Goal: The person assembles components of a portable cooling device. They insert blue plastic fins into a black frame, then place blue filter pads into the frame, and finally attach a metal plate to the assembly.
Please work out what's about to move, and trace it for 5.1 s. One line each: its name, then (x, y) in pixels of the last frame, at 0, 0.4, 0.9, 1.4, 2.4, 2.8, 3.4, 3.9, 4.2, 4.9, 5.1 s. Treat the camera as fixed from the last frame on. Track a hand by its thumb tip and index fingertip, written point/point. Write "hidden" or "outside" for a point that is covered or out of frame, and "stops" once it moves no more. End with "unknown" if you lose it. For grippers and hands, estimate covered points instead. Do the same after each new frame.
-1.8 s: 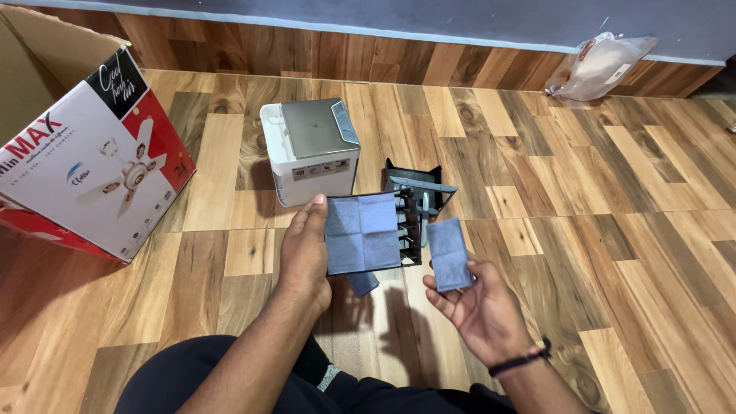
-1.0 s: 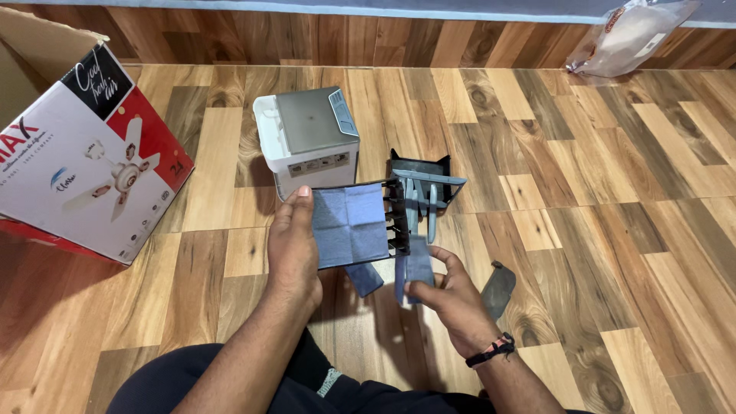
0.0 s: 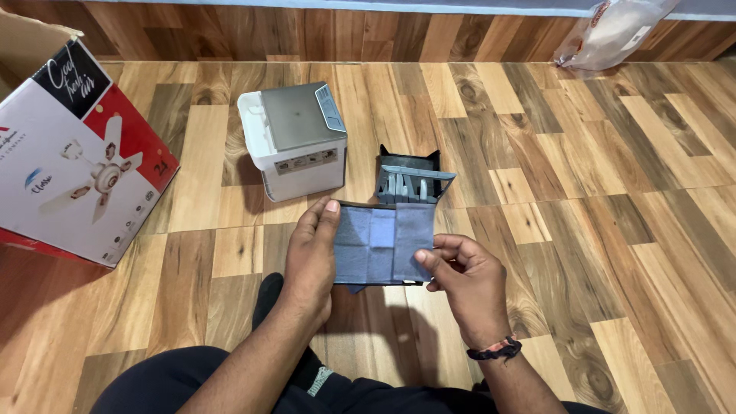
black slotted plastic frame: (382, 244) (382, 245) (383, 247) (384, 251) (386, 254) (385, 254) (384, 260) (388, 262) (389, 262) (389, 261) (372, 248)
blue filter pad: (413, 241) (412, 245) (413, 249) (412, 257) (412, 267) (411, 267) (409, 272) (412, 273) (411, 272) (413, 271) (399, 253)
blue filter pad: (381, 245) (381, 245) (382, 248) (381, 252) (384, 258) (381, 257) (380, 263) (384, 263) (386, 262) (386, 262) (371, 250)
blue filter pad: (352, 245) (353, 246) (353, 248) (353, 248) (358, 250) (355, 250) (356, 255) (360, 256) (362, 256) (362, 257) (346, 246)
left hand: (330, 207)/(332, 204) (330, 208)/(333, 205) (330, 208)/(344, 212) (334, 207)/(351, 215) (347, 206)/(349, 203) (345, 205)/(350, 199) (347, 210)/(351, 206) (352, 211)/(350, 206) (351, 213)/(347, 210) (348, 212)/(345, 213) (327, 205)/(335, 209)
right hand: (422, 255)/(427, 241) (417, 260)/(428, 243) (415, 264)/(441, 222) (413, 268)/(434, 222) (430, 249)/(432, 221) (437, 245)/(430, 220) (429, 248)/(428, 226) (402, 260)/(424, 226) (390, 264)/(423, 225) (395, 257)/(424, 220) (386, 283)/(424, 208)

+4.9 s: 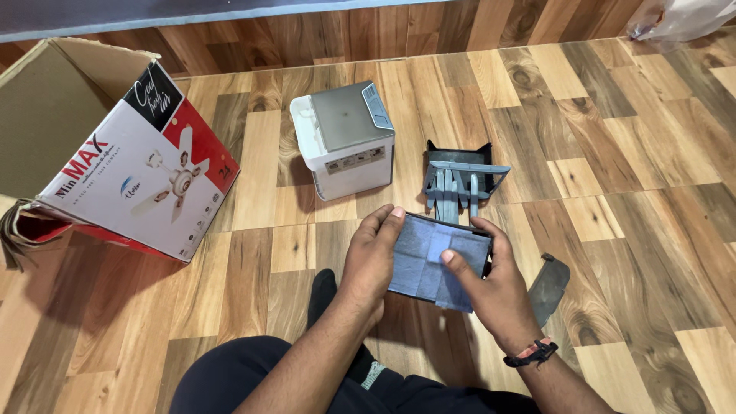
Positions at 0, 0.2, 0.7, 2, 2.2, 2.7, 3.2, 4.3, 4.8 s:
black slotted plastic frame: (438, 259) (421, 245) (416, 242) (416, 241) (420, 242) (450, 262) stops
blue filter pad: (463, 270) (449, 251) (442, 247) (444, 242) (447, 245) (478, 272) (472, 269) (470, 268) (476, 272)
blue filter pad: (435, 260) (420, 248) (412, 244) (413, 242) (418, 243) (447, 265) stops
blue filter pad: (411, 254) (395, 244) (387, 240) (386, 239) (391, 241) (421, 259) stops
left hand: (396, 210)/(393, 211) (376, 203)/(384, 207) (366, 200)/(378, 204) (366, 199)/(379, 205) (370, 201)/(383, 206) (408, 217)/(406, 212) (402, 217)/(401, 214) (399, 215)/(398, 214) (405, 216)/(405, 214)
right hand: (445, 256)/(476, 218) (435, 282)/(475, 205) (433, 285)/(469, 204) (442, 273)/(470, 207) (448, 269)/(472, 207) (457, 251)/(476, 220) (470, 241)/(472, 218) (487, 230)/(470, 220) (467, 240)/(471, 223)

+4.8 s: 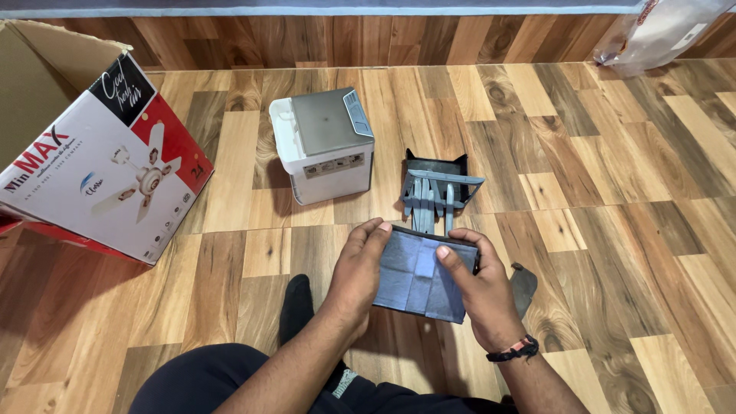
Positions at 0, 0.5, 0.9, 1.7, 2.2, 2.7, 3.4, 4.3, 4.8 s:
black slotted plastic frame: (423, 273) (415, 260) (402, 246) (402, 232) (401, 229) (409, 230) (411, 242) (424, 239) (414, 238)
blue filter pad: (451, 282) (443, 265) (431, 248) (429, 239) (427, 237) (432, 241) (438, 248) (466, 223) (460, 235)
blue filter pad: (422, 275) (413, 261) (401, 246) (399, 234) (395, 231) (404, 235) (405, 243) (441, 241) (427, 236)
blue filter pad: (397, 269) (386, 258) (373, 245) (372, 231) (370, 227) (382, 227) (380, 240) (406, 246) (393, 242)
left hand: (384, 225)/(384, 222) (366, 215)/(373, 218) (349, 205)/(365, 210) (351, 195)/(362, 188) (347, 193)/(352, 186) (352, 196)/(346, 185) (357, 208)/(363, 200) (386, 218)/(371, 201) (372, 214)/(366, 198)
right hand: (443, 250)/(448, 234) (457, 245)/(455, 219) (446, 256)/(451, 221) (438, 268)/(450, 220) (428, 270)/(447, 218) (435, 274)/(452, 221) (441, 264)/(463, 222) (464, 246)/(476, 230) (474, 243)/(476, 229)

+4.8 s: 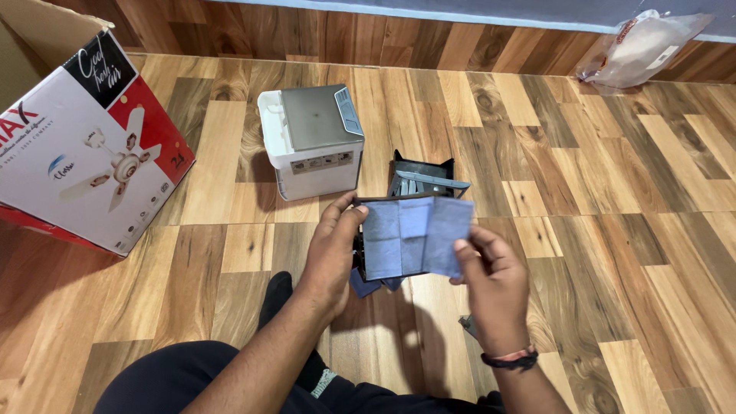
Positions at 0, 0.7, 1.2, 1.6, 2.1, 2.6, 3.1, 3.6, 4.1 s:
black slotted plastic frame: (403, 237) (409, 234) (409, 233) (420, 244) (407, 207) (405, 197) (398, 201) (366, 187) (362, 185)
blue filter pad: (447, 236) (481, 243) (514, 239) (440, 259) (545, 241) (545, 240) (538, 240) (477, 248) (455, 255)
blue filter pad: (415, 236) (447, 232) (479, 228) (408, 255) (518, 221) (517, 227) (518, 226) (449, 239) (415, 276)
blue filter pad: (381, 240) (387, 240) (382, 237) (392, 257) (488, 219) (495, 221) (497, 217) (431, 238) (401, 279)
left hand: (362, 211)/(355, 195) (369, 210)/(358, 194) (362, 209)/(357, 192) (389, 227)/(373, 203) (371, 214)/(354, 169) (348, 198)/(342, 168) (334, 196)/(366, 212) (308, 198)/(335, 201) (302, 196)/(330, 196)
right hand: (461, 244)/(464, 230) (473, 241)/(468, 236) (498, 242)/(491, 227) (420, 267)/(426, 256) (506, 240)/(519, 204) (516, 242)/(524, 205) (517, 241)/(517, 220) (461, 250)/(463, 231) (467, 241)/(446, 239)

